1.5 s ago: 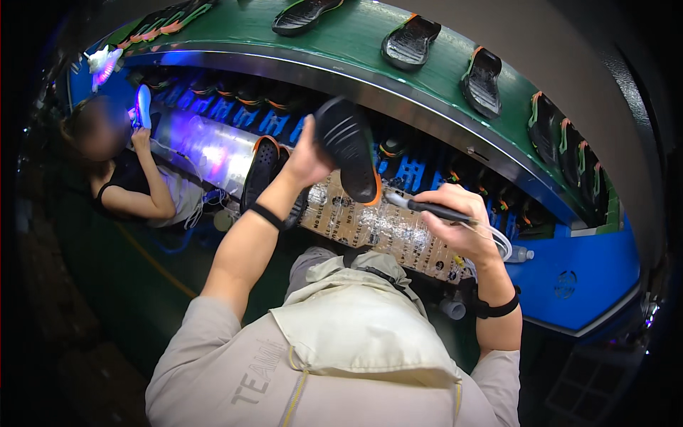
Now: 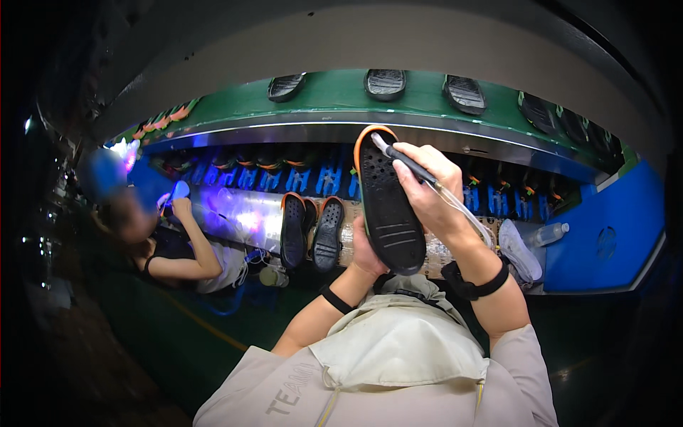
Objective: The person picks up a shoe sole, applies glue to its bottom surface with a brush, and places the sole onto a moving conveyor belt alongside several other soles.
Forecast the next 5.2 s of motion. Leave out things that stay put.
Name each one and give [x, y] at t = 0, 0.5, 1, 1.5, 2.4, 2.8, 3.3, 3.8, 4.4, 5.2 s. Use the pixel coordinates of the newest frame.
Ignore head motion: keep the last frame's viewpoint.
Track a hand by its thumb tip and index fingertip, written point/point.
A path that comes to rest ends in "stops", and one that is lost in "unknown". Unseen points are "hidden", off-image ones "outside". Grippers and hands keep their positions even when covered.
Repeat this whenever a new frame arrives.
glue brush with tube: [408, 163] [372, 203] [374, 206] [386, 213] [404, 246] [416, 232] [400, 231] [386, 253] [386, 204] [427, 212]
black sole with orange and green trim: [388, 203] [367, 189] [356, 178] [334, 167] [354, 145] [397, 149] [390, 145] [351, 150] [362, 200] [249, 108]
left hand: [360, 209]/[397, 194] [345, 203]/[377, 183] [333, 199]/[366, 182] [305, 187]/[363, 165] [317, 152]/[380, 151] [353, 143]/[390, 149] [341, 138]/[389, 150] [307, 154]/[371, 155] [330, 196]/[368, 193] [225, 122]/[260, 99]
right hand: [397, 165]/[398, 147] [365, 211]/[355, 199] [370, 217]/[363, 204] [384, 225]/[370, 208] [398, 259]/[383, 245] [408, 248]/[391, 232] [394, 249]/[381, 227] [376, 256]/[366, 242] [384, 212]/[372, 195] [429, 216]/[428, 204]

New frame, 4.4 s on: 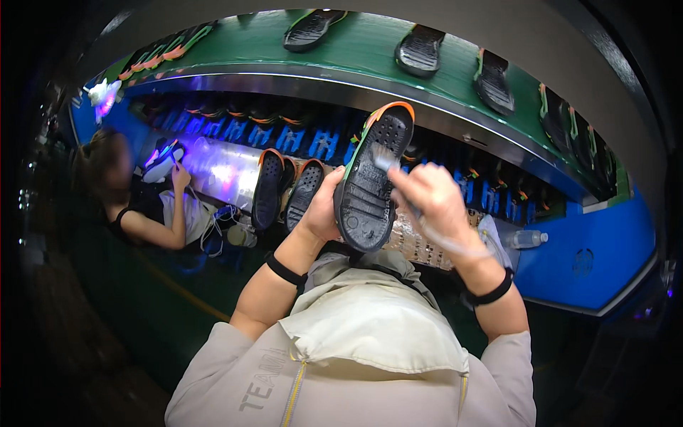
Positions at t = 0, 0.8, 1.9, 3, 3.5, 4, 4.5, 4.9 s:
glue brush with tube: [403, 187] [438, 201] [432, 224] [456, 188] [411, 174] [386, 154] [404, 142] [378, 159]
black sole with orange and green trim: [374, 176] [263, 50] [264, 39] stops
black sole with orange and green trim: hidden hidden hidden [228, 101] [335, 174] [375, 187] [371, 185] [364, 188]
left hand: [337, 165]/[380, 170] [227, 64]/[277, 43] [234, 38]/[224, 28] [226, 105]/[228, 100] [290, 160]/[342, 145] [332, 158]/[373, 149] [330, 156]/[376, 149] [324, 154]/[367, 147]
right hand: [398, 194]/[391, 174] [441, 205]/[439, 192] [431, 226]/[433, 217] [465, 193]/[457, 186] [413, 176]/[408, 166] [375, 155]/[374, 145] [392, 148]/[388, 135] [369, 174]/[364, 154]

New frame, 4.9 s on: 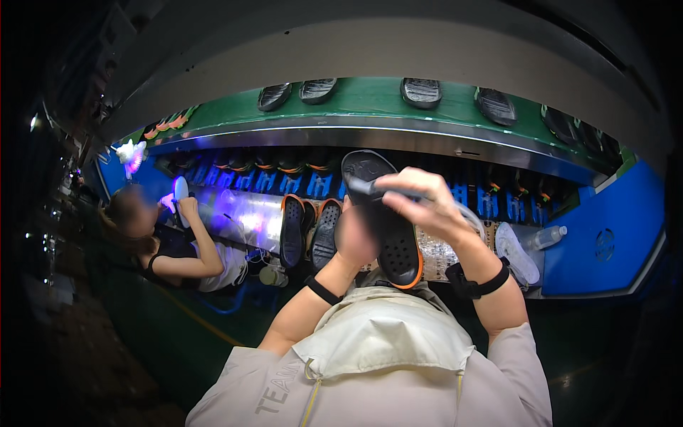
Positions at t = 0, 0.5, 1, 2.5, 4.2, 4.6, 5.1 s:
glue brush with tube: [390, 191] [387, 207] [378, 232] [392, 214] [338, 190] [340, 186] [331, 233]
black sole with orange and green trim: [384, 219] [344, 192] [309, 167] [339, 176] [346, 195] [336, 194] [316, 182]
left hand: [343, 193]/[382, 181] [304, 176]/[354, 159] [267, 157]/[329, 138] [300, 154]/[336, 149] [320, 205]/[353, 190] [312, 201]/[342, 186] [299, 200]/[329, 184]
right hand: [384, 206]/[377, 189] [378, 216]/[373, 201] [365, 245]/[356, 230] [391, 225]/[381, 209] [339, 193]/[329, 172] [334, 193]/[323, 177] [327, 232]/[312, 219]

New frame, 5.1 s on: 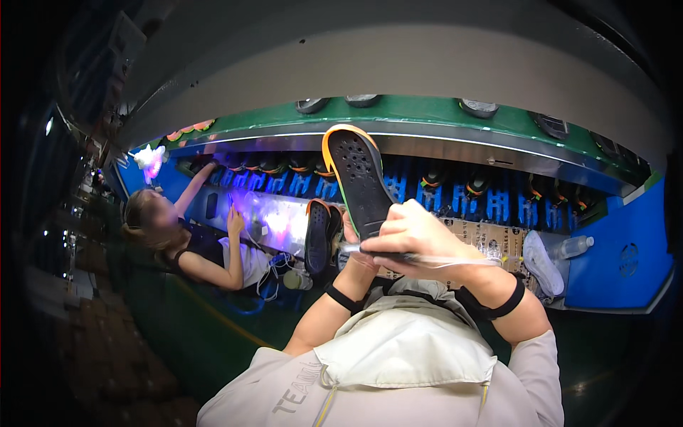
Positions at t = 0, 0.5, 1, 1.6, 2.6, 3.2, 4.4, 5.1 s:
glue brush with tube: [390, 254] [392, 278] [408, 267] [415, 272] [425, 238] [441, 224] [441, 246] [441, 245]
black sole with orange and green trim: [363, 192] [341, 180] [356, 166] [413, 182] [404, 195] [393, 201] [384, 257] [386, 255]
left hand: [343, 211]/[376, 194] [313, 197]/[379, 179] [317, 177]/[382, 167] [377, 170]/[402, 173] [381, 173]/[401, 184] [369, 181]/[390, 190] [368, 239]/[394, 252] [368, 239]/[392, 251]
right hand: [384, 253]/[369, 240] [389, 277]/[369, 266] [399, 273]/[383, 259] [409, 275]/[390, 259] [424, 254]/[405, 240] [442, 229]/[430, 212] [433, 250]/[433, 246] [431, 244]/[433, 237]

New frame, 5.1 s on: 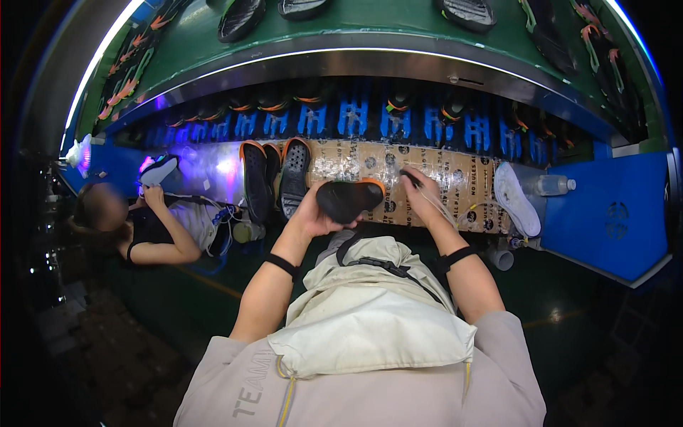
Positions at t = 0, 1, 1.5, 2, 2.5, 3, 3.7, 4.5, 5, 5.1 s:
glue brush with tube: [413, 179] [319, 247] [315, 257] [366, 185] [454, 172] [453, 179] [457, 129] [433, 122] [397, 138] [365, 140]
black sole with orange and green trim: [350, 200] [274, 278] [259, 274] [267, 218] [214, 151] [191, 41] stops
black sole with orange and green trim: hidden hidden hidden hidden hidden hidden hidden [151, 94] [242, 147] [259, 153]
left hand: [327, 181]/[357, 192] [241, 235]/[294, 224] [223, 231]/[263, 245] [218, 212]/[267, 206] [167, 176]/[218, 143] [180, 91]/[175, 90] [177, 57]/[166, 56] [156, 95]/[139, 101] [226, 150]/[251, 121] [226, 155]/[265, 123]
right hand: [401, 180]/[404, 170] [323, 309]/[284, 241] [326, 314]/[277, 261] [355, 241]/[339, 179] [433, 205]/[450, 152] [433, 206]/[451, 159] [455, 139]/[460, 117] [435, 126]/[432, 115] [401, 143]/[395, 130] [368, 144]/[363, 130]

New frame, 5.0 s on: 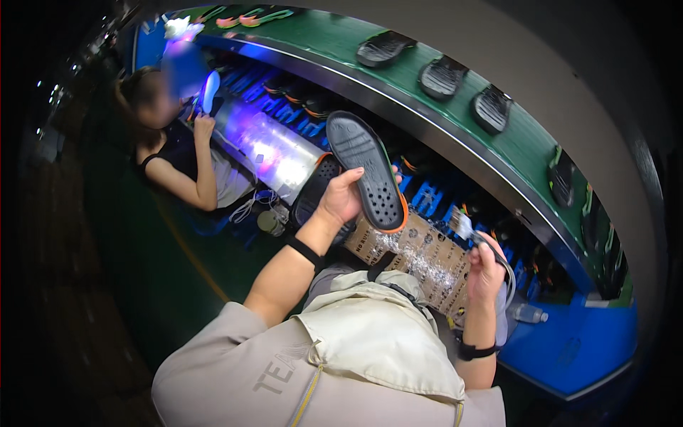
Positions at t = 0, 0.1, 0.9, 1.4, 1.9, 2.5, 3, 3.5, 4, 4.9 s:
glue brush with tube: [478, 240] [465, 231] [445, 257] [471, 212] [425, 243] [437, 251] [437, 255] [437, 251] [454, 239] [442, 190]
black sole with orange and green trim: [367, 171] [384, 188] [414, 209] [414, 221] [402, 184] [384, 154] [450, 162] [469, 200] [394, 174] [403, 211]
left hand: [357, 164]/[385, 156] [360, 170]/[400, 168] [387, 178]/[426, 184] [389, 186]/[426, 194] [368, 158]/[419, 161] [343, 121]/[424, 141] [420, 106]/[461, 129] [504, 169]/[476, 192] [366, 136]/[404, 147] [376, 203]/[412, 209]
right hand: [481, 245]/[478, 234] [468, 236]/[465, 224] [439, 257]/[436, 244] [455, 220]/[451, 204] [420, 252]/[419, 237] [416, 267]/[416, 246] [429, 260]/[427, 240] [430, 254]/[423, 235] [450, 247]/[450, 233] [432, 186]/[438, 178]

